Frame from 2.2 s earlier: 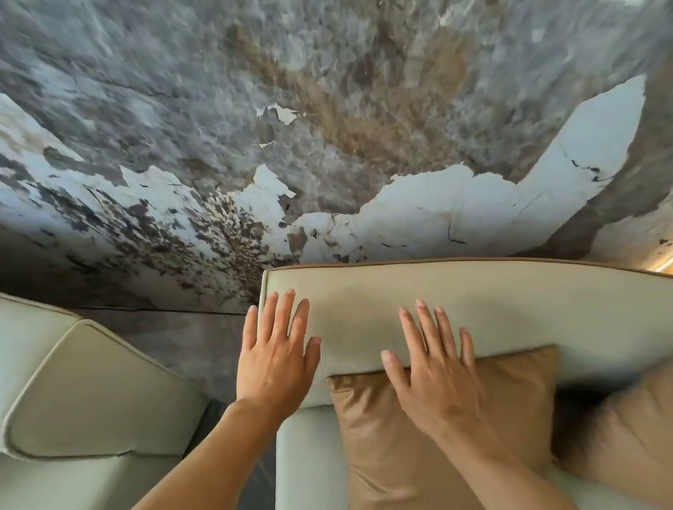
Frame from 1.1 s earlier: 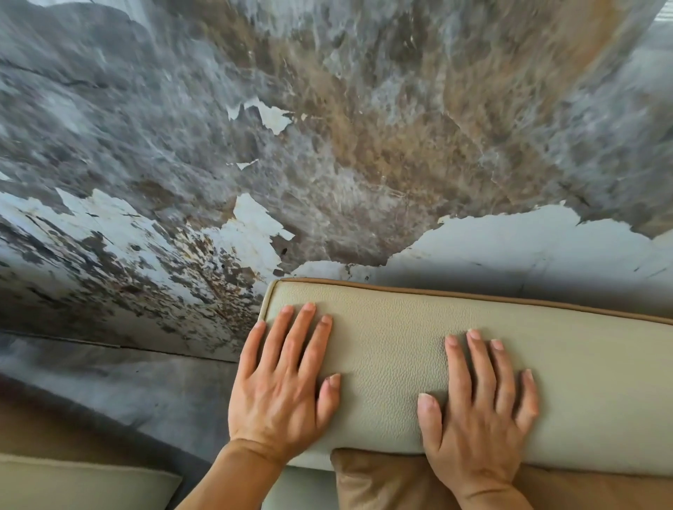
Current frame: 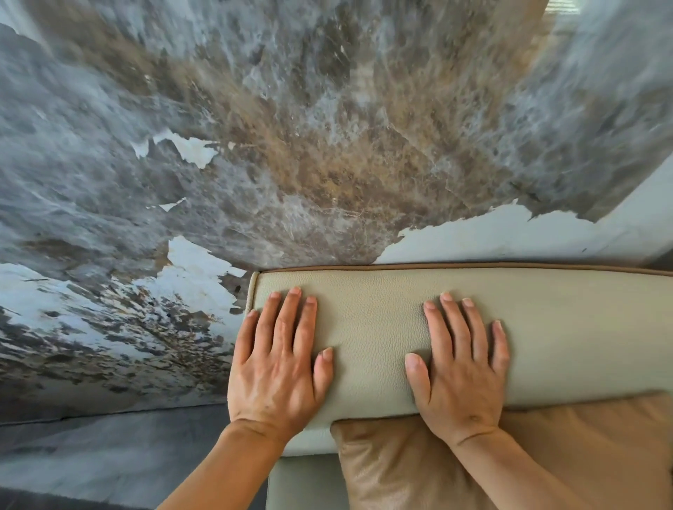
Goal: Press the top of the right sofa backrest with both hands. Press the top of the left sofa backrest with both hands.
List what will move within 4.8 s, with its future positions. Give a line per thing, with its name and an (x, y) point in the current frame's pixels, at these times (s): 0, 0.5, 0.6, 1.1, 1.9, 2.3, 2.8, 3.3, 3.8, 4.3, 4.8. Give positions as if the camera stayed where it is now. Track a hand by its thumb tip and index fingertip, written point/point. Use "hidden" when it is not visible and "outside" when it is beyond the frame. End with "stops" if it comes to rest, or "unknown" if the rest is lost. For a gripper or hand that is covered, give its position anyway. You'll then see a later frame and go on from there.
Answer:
beige sofa section with brown cushions: (515, 389) (557, 436) stops
left hand: (322, 342)/(301, 299) (311, 368)/(298, 306) (293, 384)/(279, 307) unknown
right hand: (416, 344)/(434, 302) (426, 381)/(454, 317) (449, 397)/(481, 317) unknown

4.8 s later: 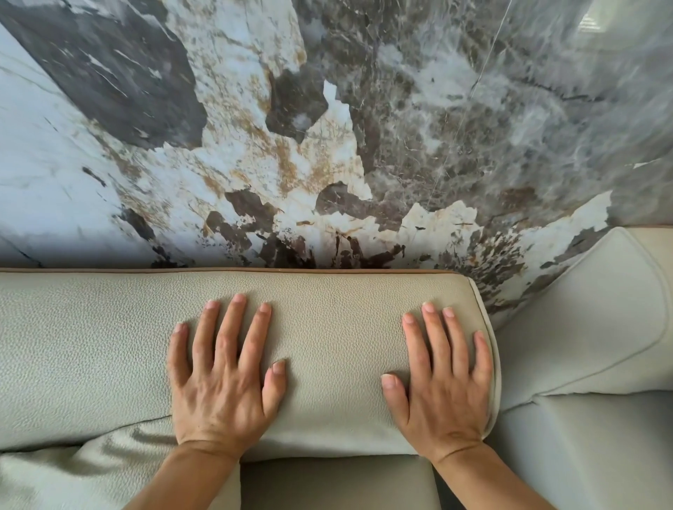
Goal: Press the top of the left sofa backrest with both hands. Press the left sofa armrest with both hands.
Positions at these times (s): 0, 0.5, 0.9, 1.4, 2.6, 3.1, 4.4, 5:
beige sofa section with beige cushions: (158, 389) (168, 358) (161, 362) (170, 354) outside stops
left hand: (273, 350)/(253, 299) (277, 307)/(256, 263) (277, 294)/(257, 251) (278, 298)/(258, 254) unknown
right hand: (392, 360)/(417, 306) (382, 310)/(403, 265) (379, 297)/(399, 253) (376, 298)/(396, 255) unknown

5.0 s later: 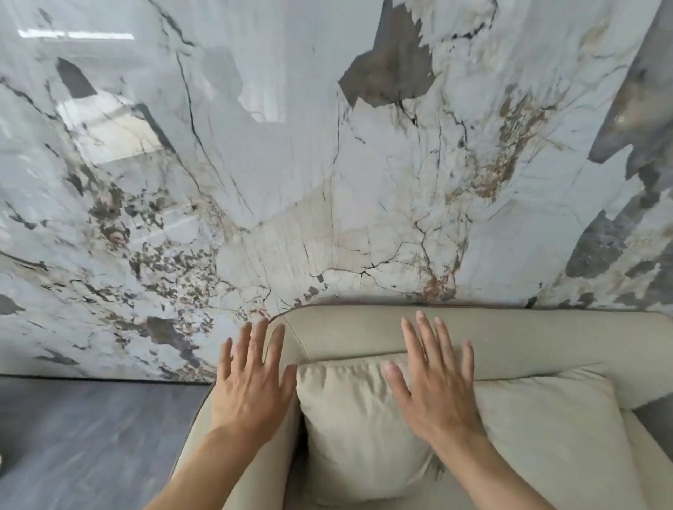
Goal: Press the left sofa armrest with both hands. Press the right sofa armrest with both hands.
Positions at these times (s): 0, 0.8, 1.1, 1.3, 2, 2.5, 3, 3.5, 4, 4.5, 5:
beige sofa section with beige cushions: (463, 421) (403, 353) (402, 347) (402, 351) (399, 491) (399, 491) (399, 491) (399, 491) (399, 491) (399, 491) (377, 492)
left hand: (294, 362)/(280, 324) (300, 351)/(293, 333) (302, 339)/(293, 323) (301, 340)/(293, 322) (291, 324)/(290, 306) (258, 301)/(265, 268) (274, 270)/(293, 241) (266, 266)/(296, 246) (159, 260)/(205, 234) (208, 342)/(244, 329) (225, 404)/(255, 397)
right hand: (391, 360)/(407, 322) (340, 351)/(353, 328) (340, 343)/(353, 322) (339, 344)/(352, 323) (335, 336)/(355, 317) (339, 330)/(377, 300) (351, 329)/(403, 303) (277, 322)/(338, 322) (106, 341)/(149, 349) (180, 396)/(216, 417) (202, 448)/(231, 471)

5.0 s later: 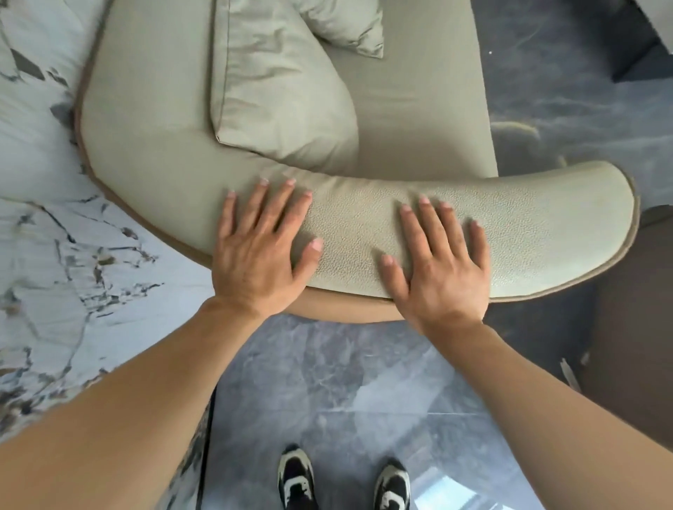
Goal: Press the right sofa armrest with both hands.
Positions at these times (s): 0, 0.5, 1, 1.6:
beige sofa section with beige cushions: (363, 142) (366, 135) (368, 92) (367, 64)
left hand: (312, 240)/(302, 193) (316, 210)/(307, 169) (319, 147)/(311, 114) (324, 86)/(315, 61)
right hand: (383, 250)/(407, 205) (391, 221)/(415, 179) (390, 155)/(413, 119) (389, 90)/(410, 62)

